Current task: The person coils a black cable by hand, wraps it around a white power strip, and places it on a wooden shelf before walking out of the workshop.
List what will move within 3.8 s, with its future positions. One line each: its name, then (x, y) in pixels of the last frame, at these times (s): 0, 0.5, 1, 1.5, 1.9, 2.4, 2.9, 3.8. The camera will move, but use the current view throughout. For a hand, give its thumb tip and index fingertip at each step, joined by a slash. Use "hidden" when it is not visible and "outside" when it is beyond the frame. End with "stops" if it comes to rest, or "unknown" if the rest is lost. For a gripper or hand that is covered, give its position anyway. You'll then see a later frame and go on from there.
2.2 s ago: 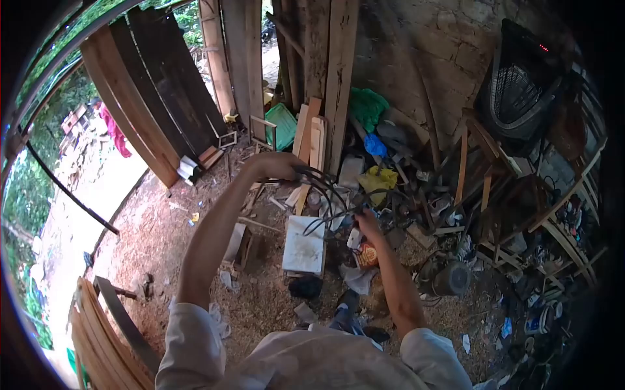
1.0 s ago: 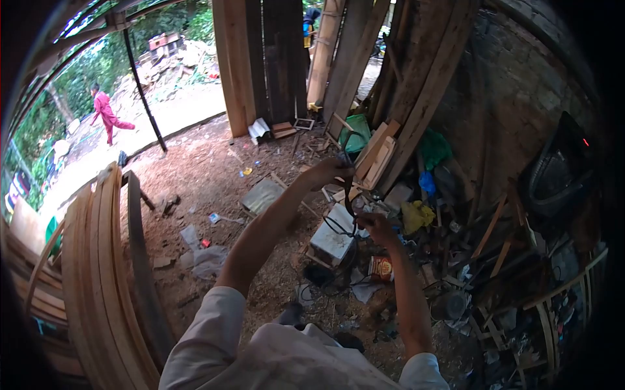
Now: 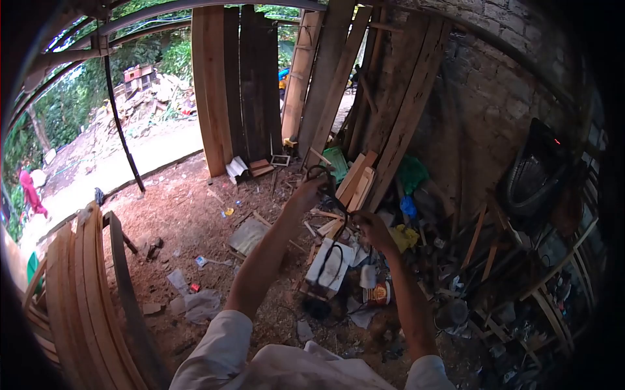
black cable with white power strip: (337, 203) (347, 219) (367, 229) (389, 249) (388, 193) (363, 181) (366, 206) (325, 193)
left hand: (324, 174)/(331, 172) (357, 182)/(348, 191) (368, 219)/(357, 231) (390, 249)/(386, 245) (386, 197)/(386, 206) (349, 145)/(356, 155) (375, 213)/(376, 211) (339, 211)/(337, 203)
right hand: (356, 217)/(352, 216) (363, 214)/(360, 215) (394, 223)/(391, 225) (409, 214)/(403, 220) (404, 200)/(413, 193) (352, 244)/(353, 242) (360, 232)/(360, 231) (380, 238)/(381, 232)

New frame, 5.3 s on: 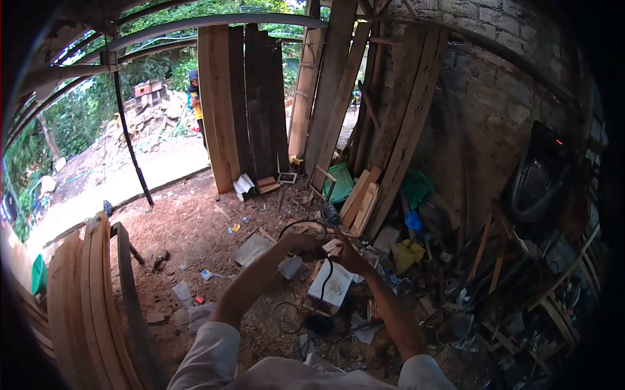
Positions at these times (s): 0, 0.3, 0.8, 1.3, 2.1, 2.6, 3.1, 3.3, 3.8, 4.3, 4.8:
black cable with white power strip: (311, 239) (328, 254) (359, 266) (338, 198) (304, 221) (328, 247) (356, 268) (374, 288) (405, 302) (410, 268) (388, 230)
left hand: (329, 237)/(322, 257) (352, 246)/(334, 265) (370, 241)/(363, 256) (318, 177)/(318, 193) (322, 218)/(325, 228) (344, 263)/(346, 263) (376, 288)/(353, 294) (385, 302)/(372, 300) (417, 291)/(410, 291) (411, 233)/(402, 252) (387, 187)/(382, 208)
right hand: (329, 257)/(335, 230) (342, 269)/(344, 244) (376, 245)/(371, 246) (367, 271)/(367, 272) (320, 268)/(321, 264) (340, 278)/(346, 261) (379, 297)/(386, 264) (392, 301)/(400, 277) (423, 290)/(422, 287) (426, 277)/(420, 278) (393, 287)/(394, 283)

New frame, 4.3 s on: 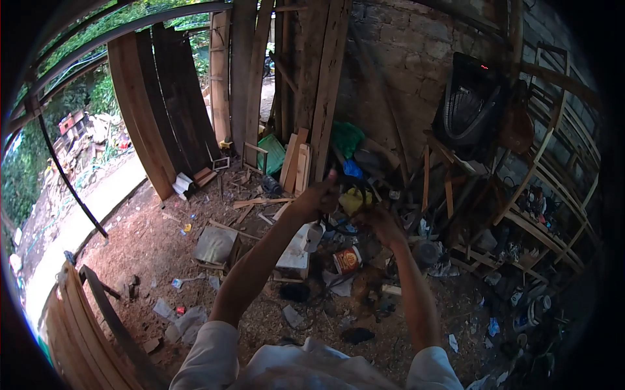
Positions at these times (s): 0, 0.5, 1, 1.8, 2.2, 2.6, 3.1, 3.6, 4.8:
black cable with white power strip: (344, 205) (314, 177) (296, 182) (310, 196) (309, 164) (291, 180) (287, 207) (286, 222) (306, 167)
left hand: (332, 171)/(328, 191) (297, 136)/(299, 156) (306, 158)/(305, 178) (310, 187)/(297, 201) (282, 141)/(285, 157) (320, 175)/(318, 189) (307, 199)/(307, 223) (291, 205)/(296, 198) (288, 127)/(285, 145)
right hand: (364, 210)/(360, 213) (340, 231)/(341, 227) (314, 207)/(314, 206) (398, 168)/(397, 171) (348, 213)/(349, 209) (323, 208)/(327, 207) (310, 221)/(302, 191) (296, 201)/(297, 207) (336, 251)/(336, 255)

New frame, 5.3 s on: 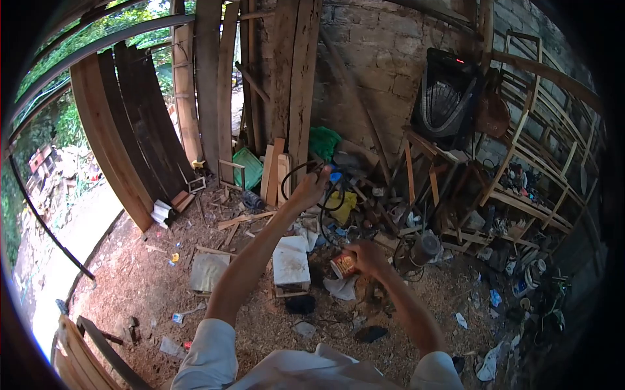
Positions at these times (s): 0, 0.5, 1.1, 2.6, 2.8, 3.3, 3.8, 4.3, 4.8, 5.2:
black cable with white power strip: (314, 190) (334, 209) (350, 211) (347, 195) (350, 204) (360, 248) (348, 243) (350, 230) (347, 186) (339, 178)
left hand: (327, 168)/(323, 185) (350, 191)/(346, 209) (355, 175)/(342, 192) (355, 165)/(348, 187) (370, 184)/(358, 202) (377, 235)/(369, 233) (356, 231)/(353, 224) (360, 198)/(352, 206) (342, 150)/(336, 165) (322, 144)/(318, 160)
right hand: (347, 251)/(350, 253) (358, 203)/(359, 198) (358, 199)/(362, 192) (364, 256)/(362, 250) (368, 249)/(368, 243) (375, 226)/(378, 217) (354, 221)/(364, 201) (377, 217)/(371, 210) (386, 239)/(384, 244) (379, 254)/(377, 258)

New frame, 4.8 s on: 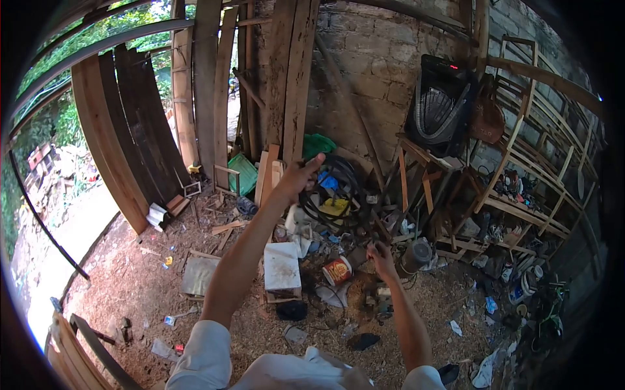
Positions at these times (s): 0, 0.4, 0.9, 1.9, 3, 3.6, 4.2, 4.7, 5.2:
black cable with white power strip: (330, 191) (323, 184) (305, 199) (295, 247) (324, 199) (314, 210) (286, 177) (304, 185) (326, 200)
left hand: (322, 155)/(317, 170) (303, 150)/(300, 165) (305, 177)/(304, 194) (308, 239)/(304, 250) (311, 187)/(310, 196) (302, 190)/(299, 199) (279, 163)/(279, 173) (310, 173)/(309, 186) (328, 189)/(332, 196)
right hand: (372, 246)/(370, 251) (365, 261)/(364, 265) (338, 274)/(334, 268) (308, 238)/(311, 240) (357, 182)/(360, 189) (349, 202)/(351, 203) (352, 235)/(350, 236) (332, 219)/(331, 218) (334, 194)/(335, 186)

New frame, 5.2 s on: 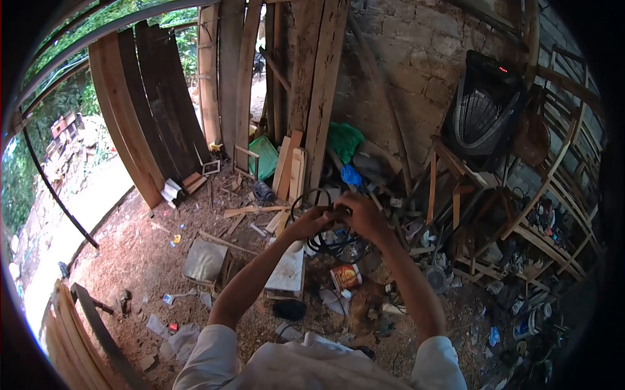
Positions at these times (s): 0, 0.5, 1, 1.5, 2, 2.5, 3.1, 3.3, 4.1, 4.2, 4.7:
black cable with white power strip: (324, 222) (318, 246) (305, 267) (300, 238) (294, 210) (304, 223) (322, 256) (326, 256) (312, 265) (310, 265) (282, 214)
left hand: (328, 210)/(335, 215) (319, 242)/(316, 232) (306, 252)/(301, 245) (290, 213)/(286, 219) (283, 195)/(278, 205) (319, 213)/(307, 208) (314, 223)/(319, 233) (330, 252)/(331, 233) (302, 258)/(302, 252) (299, 254)/(298, 253) (254, 198)/(255, 211)
right hand: (335, 217)/(339, 205) (327, 246)/(329, 222) (310, 252)/(311, 235) (333, 256)/(331, 258) (332, 265)/(332, 263) (318, 259)/(319, 256) (322, 237)/(325, 224) (324, 240)/(328, 217) (322, 248)/(322, 233) (319, 244)/(320, 230) (343, 236)/(341, 233)

